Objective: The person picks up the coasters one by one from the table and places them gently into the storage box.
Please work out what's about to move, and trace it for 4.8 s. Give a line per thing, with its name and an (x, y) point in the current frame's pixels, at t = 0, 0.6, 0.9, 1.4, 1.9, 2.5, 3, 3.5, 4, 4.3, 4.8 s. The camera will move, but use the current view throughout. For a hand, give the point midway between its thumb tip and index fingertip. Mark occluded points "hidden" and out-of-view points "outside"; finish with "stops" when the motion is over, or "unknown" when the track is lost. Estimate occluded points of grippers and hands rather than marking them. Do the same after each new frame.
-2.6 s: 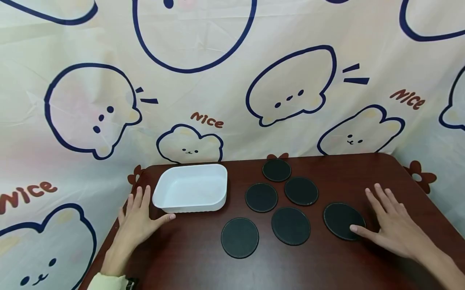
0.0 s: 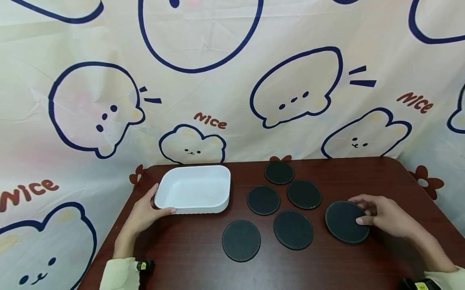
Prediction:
white storage box: (193, 189) (202, 192) stops
round black coaster: (347, 222) (327, 199) (321, 194) (315, 193) (313, 193) (298, 195) (281, 194) (264, 191) (248, 190) (240, 190) (233, 190)
left hand: (162, 196) (169, 196) stops
right hand: (347, 211) (331, 187) (326, 183) (321, 184) (319, 184) (305, 185) (288, 185) (272, 181) (256, 181) (248, 181) (240, 181)

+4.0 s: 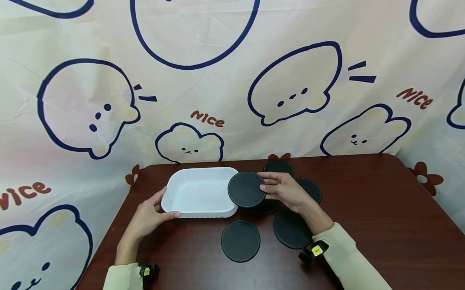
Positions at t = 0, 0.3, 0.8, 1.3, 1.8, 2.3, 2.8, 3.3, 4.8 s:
round black coaster: (247, 189) (239, 189) (231, 189) (223, 189) (220, 188) (217, 189) (221, 195) (217, 195) (217, 195)
right hand: (255, 180) (247, 180) (239, 180) (231, 180) (228, 179) (223, 179) (221, 178) (246, 175) (304, 181)

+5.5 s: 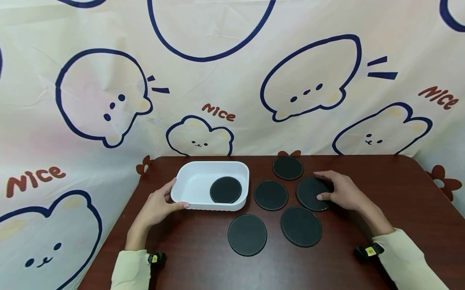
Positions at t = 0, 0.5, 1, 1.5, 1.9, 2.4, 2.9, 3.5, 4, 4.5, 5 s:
round black coaster: (314, 194) (316, 194) (319, 193) (320, 192) (318, 190) (311, 186) (309, 184) (302, 183) (293, 182) (279, 180) (269, 180)
right hand: (311, 185) (315, 183) (318, 184) (321, 181) (321, 178) (318, 176) (316, 173) (309, 174) (300, 174) (287, 171) (277, 171)

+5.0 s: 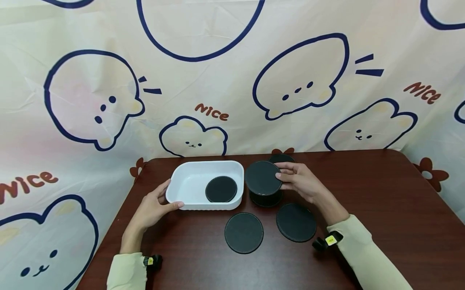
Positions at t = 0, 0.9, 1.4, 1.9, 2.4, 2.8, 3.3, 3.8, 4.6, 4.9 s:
round black coaster: (264, 178) (247, 179) (241, 181) (234, 178) (226, 178) (223, 176) (219, 179) (225, 183) stops
right hand: (271, 169) (255, 170) (248, 173) (241, 170) (233, 169) (231, 168) (226, 169) (224, 169) (257, 175) (267, 178)

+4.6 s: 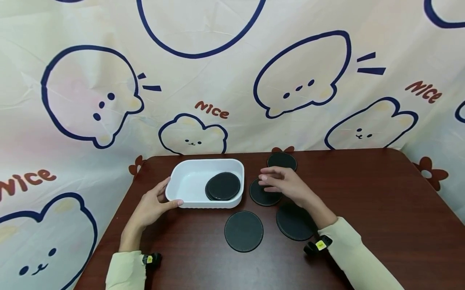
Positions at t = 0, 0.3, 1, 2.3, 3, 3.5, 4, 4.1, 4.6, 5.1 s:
round black coaster: (296, 222) (296, 222) (296, 222) (299, 225) (300, 223) (302, 221) (306, 218) (307, 218) (304, 215) (300, 211)
right hand: (257, 174) (267, 176) (289, 188) (294, 217) (291, 215) (295, 209) (301, 205) (301, 204) (302, 200) (301, 196)

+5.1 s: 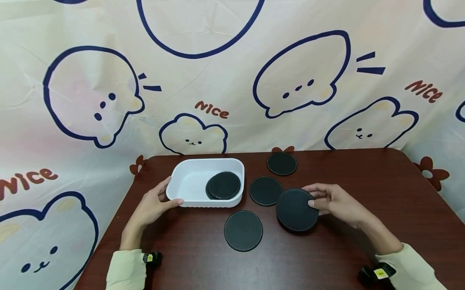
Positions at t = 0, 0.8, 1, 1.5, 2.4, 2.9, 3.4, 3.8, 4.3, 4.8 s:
round black coaster: (297, 209) (287, 202) (285, 197) (275, 191) (263, 186) (253, 182) (244, 179) (236, 176) (229, 175) (224, 175)
right hand: (301, 195) (293, 190) (290, 186) (282, 180) (270, 176) (261, 172) (251, 169) (243, 167) (235, 166) (230, 165)

